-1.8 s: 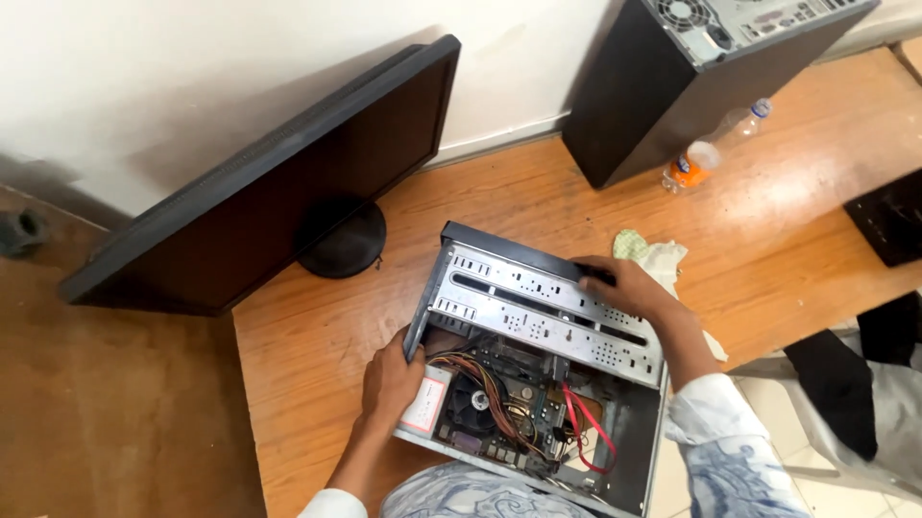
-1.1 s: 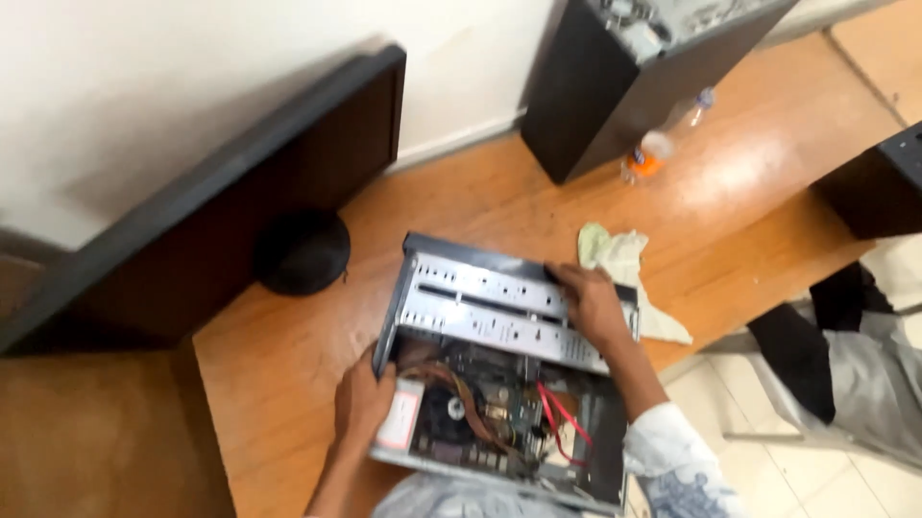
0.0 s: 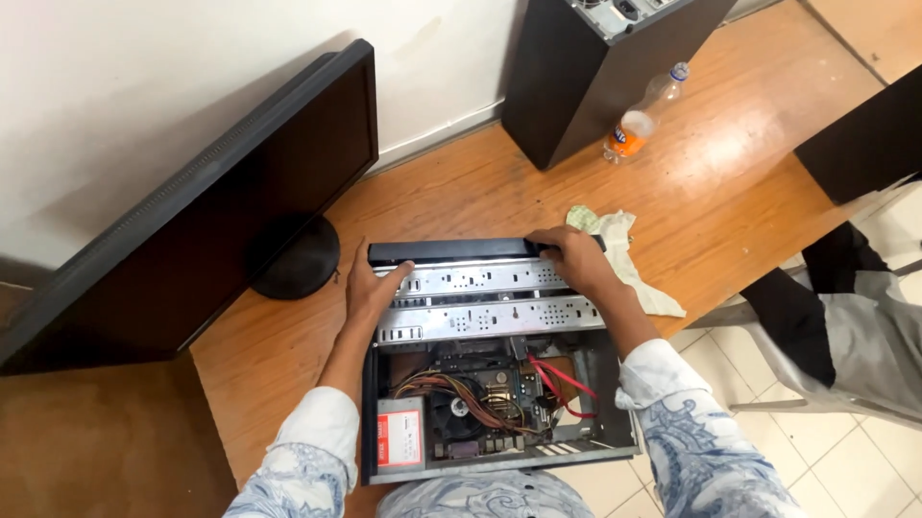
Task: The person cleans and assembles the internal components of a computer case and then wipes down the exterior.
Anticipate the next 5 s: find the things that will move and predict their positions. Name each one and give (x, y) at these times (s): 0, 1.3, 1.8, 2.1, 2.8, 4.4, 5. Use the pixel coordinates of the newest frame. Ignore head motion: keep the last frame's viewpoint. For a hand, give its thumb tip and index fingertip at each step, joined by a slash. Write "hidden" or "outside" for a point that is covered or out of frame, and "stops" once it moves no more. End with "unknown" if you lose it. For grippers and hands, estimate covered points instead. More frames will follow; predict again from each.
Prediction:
open computer case: (493, 363) (497, 362) (493, 361) (494, 359) (491, 358) (486, 324) (496, 365)
black computer front panel: (478, 249) (487, 247) (485, 250) (487, 250) (486, 248) (479, 238) (528, 272)
left hand: (410, 266)/(364, 236) (382, 251)/(369, 245) (379, 255)/(366, 245) (379, 250)/(366, 242) (382, 253)/(365, 238) (400, 249)/(385, 234) (442, 293)/(428, 261)
right hand: (544, 257)/(530, 238) (582, 235)/(602, 225) (578, 250)/(598, 231) (577, 250)/(596, 233) (582, 248)/(600, 226) (597, 464)/(634, 440) (574, 445)/(607, 423)

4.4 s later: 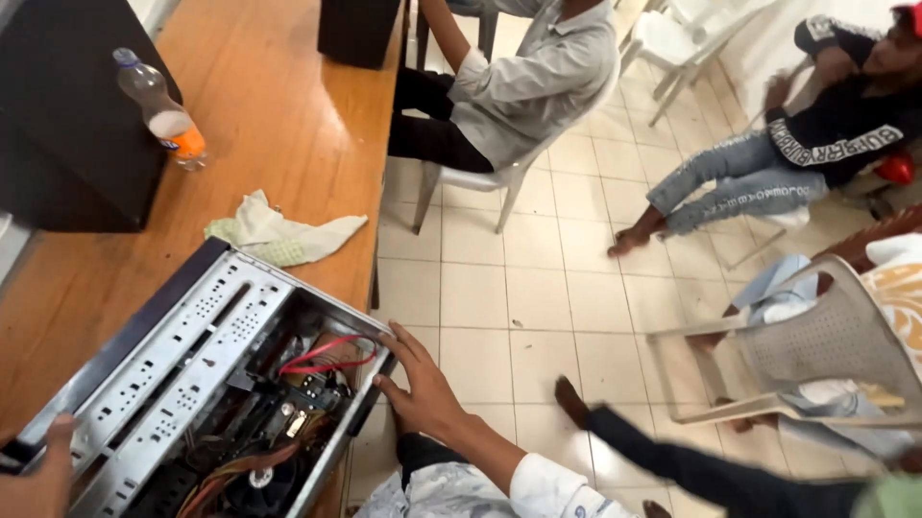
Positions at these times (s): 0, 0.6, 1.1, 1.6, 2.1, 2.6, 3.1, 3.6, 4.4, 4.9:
open computer case: (209, 396) (236, 418) (235, 411) (237, 408) (236, 407) (233, 406) (231, 403) (235, 406) (235, 410) (222, 415)
black computer front panel: (122, 342) (143, 334) (35, 381) stops
multicolored cable bundle: (230, 472) (230, 472) (257, 445) (264, 451) (291, 440) (277, 433) (294, 427) (289, 432) (297, 432) (225, 478)
left hand: (61, 439)/(27, 447) (118, 431)/(50, 431) (246, 483)/(228, 457) (255, 482)/(233, 458) (280, 432)/(283, 441) (221, 440)/(217, 419) (238, 419)/(247, 414) (241, 434)/(232, 438) (252, 429)/(248, 409) (317, 414)/(310, 405)
right hand: (377, 380)/(381, 336) (355, 388)/(362, 346) (346, 386)/(347, 368) (347, 385)/(346, 374) (347, 386)/(350, 376) (346, 390)/(349, 382) (345, 392)/(350, 384) (344, 391)/(348, 385) (348, 391)/(350, 386) (342, 397)/(346, 392)

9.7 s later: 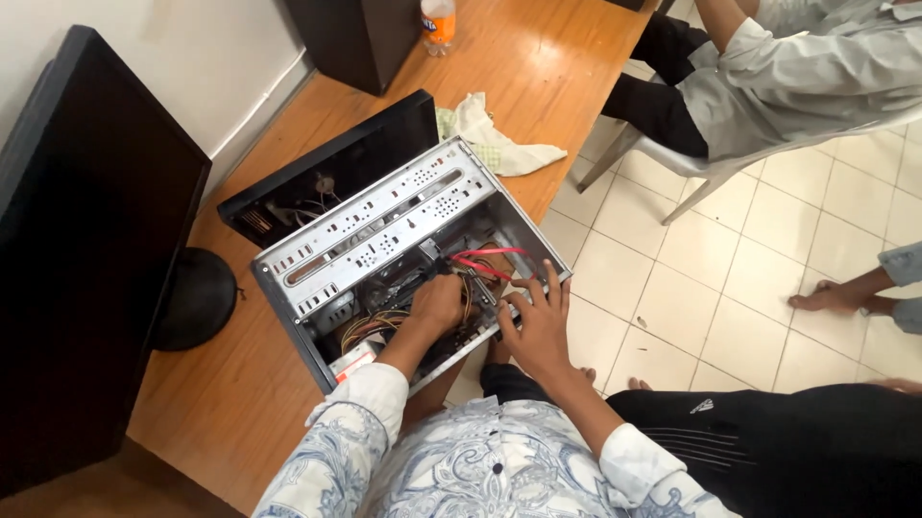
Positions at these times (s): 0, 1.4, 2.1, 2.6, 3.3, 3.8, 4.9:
multicolored cable bundle: (383, 319) (434, 317) stops
left hand: (476, 310)/(461, 301) (425, 326)/(423, 307) (430, 327)/(415, 325) (427, 325)/(414, 325) (433, 337)/(415, 314) (426, 325)/(410, 316) (429, 333)/(411, 319)
right hand: (503, 307)/(504, 304) (505, 306)/(505, 302) (506, 300)/(507, 291) (503, 299)/(504, 290) (495, 300)/(496, 290) (454, 349)/(471, 323) (464, 355)/(475, 328)

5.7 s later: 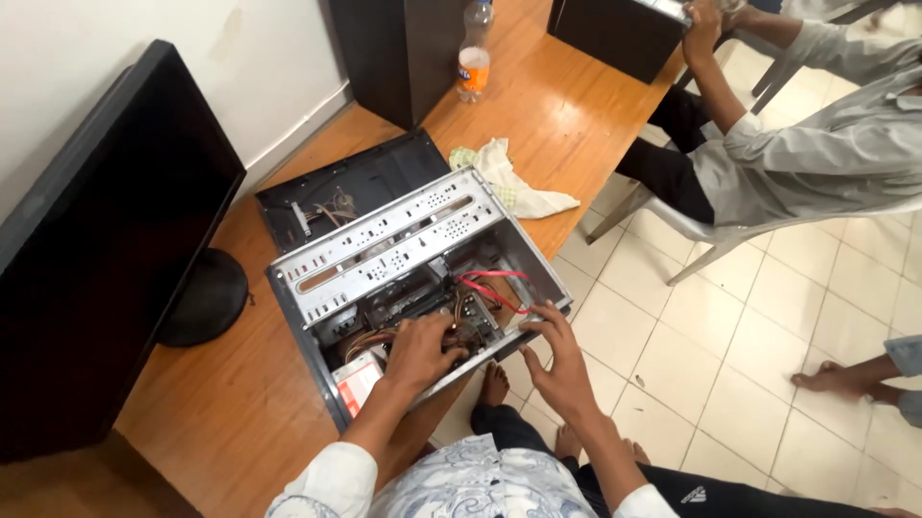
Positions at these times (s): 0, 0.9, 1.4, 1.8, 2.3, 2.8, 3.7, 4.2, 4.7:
open computer case: (415, 295) (406, 296) (405, 293) (401, 296) (392, 301) (392, 301) (404, 292) (390, 299) (392, 299)
left hand: (464, 349)/(456, 323) (464, 340)/(460, 336) (465, 341)/(458, 332) (456, 327)/(459, 325) (456, 325)/(458, 329) (456, 326)/(458, 329) (462, 330)/(463, 333) (450, 329)/(452, 331) (470, 309)/(456, 309)
right hand: (522, 350)/(522, 329) (519, 343)/(519, 325) (513, 350)/(518, 324) (511, 352)/(518, 322) (542, 404)/(531, 344) (521, 394)/(525, 332) (503, 372)/(501, 318) stops

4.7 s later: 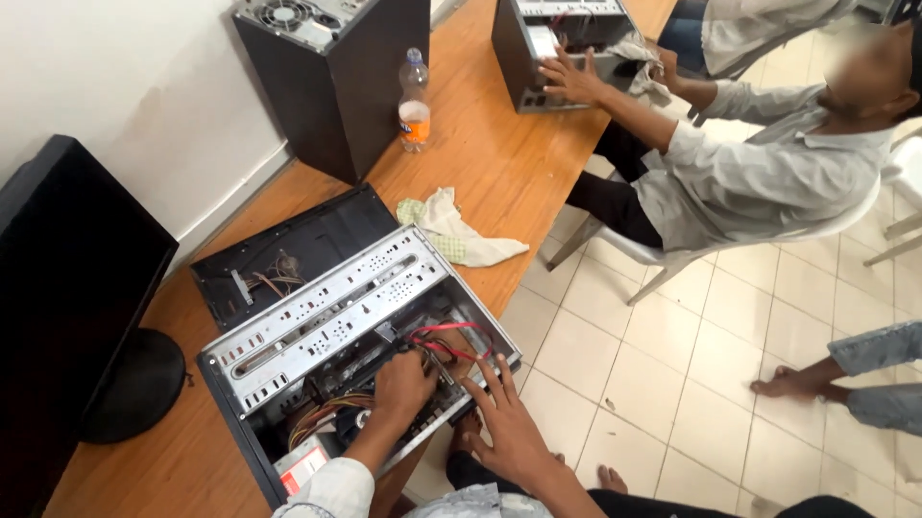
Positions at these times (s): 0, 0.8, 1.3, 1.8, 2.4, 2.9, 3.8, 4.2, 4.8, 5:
open computer case: (357, 363) (376, 367) (369, 366) (368, 364) (366, 363) (368, 364) (357, 363) (365, 360) (377, 355) (372, 362)
multicolored cable bundle: (336, 404) (337, 411) (325, 414) (322, 420) (323, 419) (326, 420) (333, 413) stops
left hand: (438, 368)/(424, 368) (417, 364)/(413, 363) (391, 371)/(395, 373) (425, 394)/(413, 384) (423, 389)/(419, 386) (423, 383)/(414, 385) (431, 385)/(421, 381) (435, 392)/(425, 385) (426, 391)/(426, 386) (427, 394)/(429, 389)
right hand: (471, 436)/(462, 379) (476, 440)/(474, 379) (472, 441)/(470, 380) (471, 438)/(473, 382) (472, 434)/(470, 381) (471, 438)/(469, 381) (470, 432)/(463, 391) (451, 431)/(461, 393) (449, 431)/(445, 410) (447, 441)/(444, 417)

